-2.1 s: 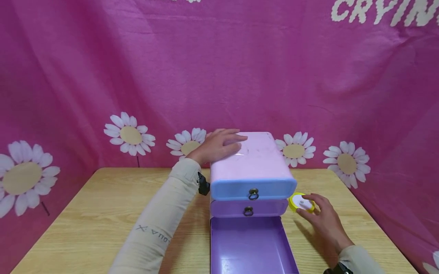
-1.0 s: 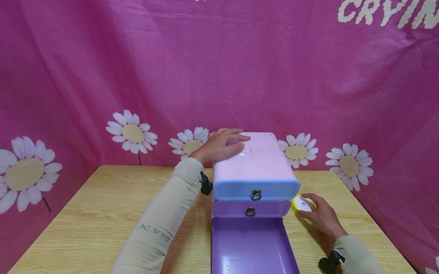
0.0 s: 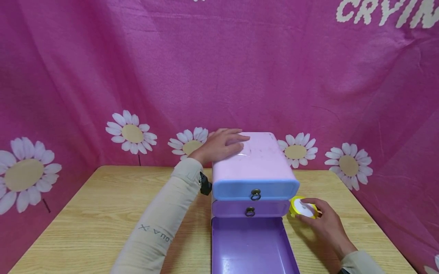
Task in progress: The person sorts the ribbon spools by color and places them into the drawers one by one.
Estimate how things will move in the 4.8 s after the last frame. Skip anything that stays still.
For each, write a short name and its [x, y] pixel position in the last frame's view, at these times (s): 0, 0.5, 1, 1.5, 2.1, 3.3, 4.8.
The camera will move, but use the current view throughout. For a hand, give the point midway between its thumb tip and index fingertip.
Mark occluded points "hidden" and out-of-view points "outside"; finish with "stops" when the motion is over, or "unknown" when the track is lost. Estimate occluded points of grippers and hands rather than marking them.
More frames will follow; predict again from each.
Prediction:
yellow ribbon spool: [304, 209] [303, 218] [303, 228] [288, 239] [266, 242] [250, 245] [250, 245]
right hand: [298, 205] [297, 214] [295, 224] [283, 236] [262, 241] [247, 242] [251, 237]

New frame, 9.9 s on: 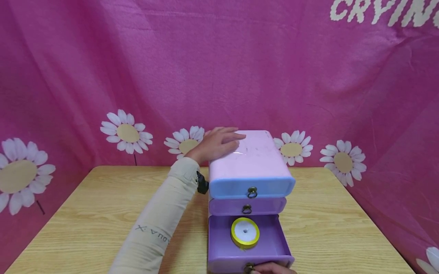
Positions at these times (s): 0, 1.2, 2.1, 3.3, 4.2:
purple plastic drawer with ring pull: [248, 240] [247, 231] [245, 226] [244, 222] [243, 221]
right hand: [254, 265] [250, 240] [248, 232] [247, 223] [247, 224]

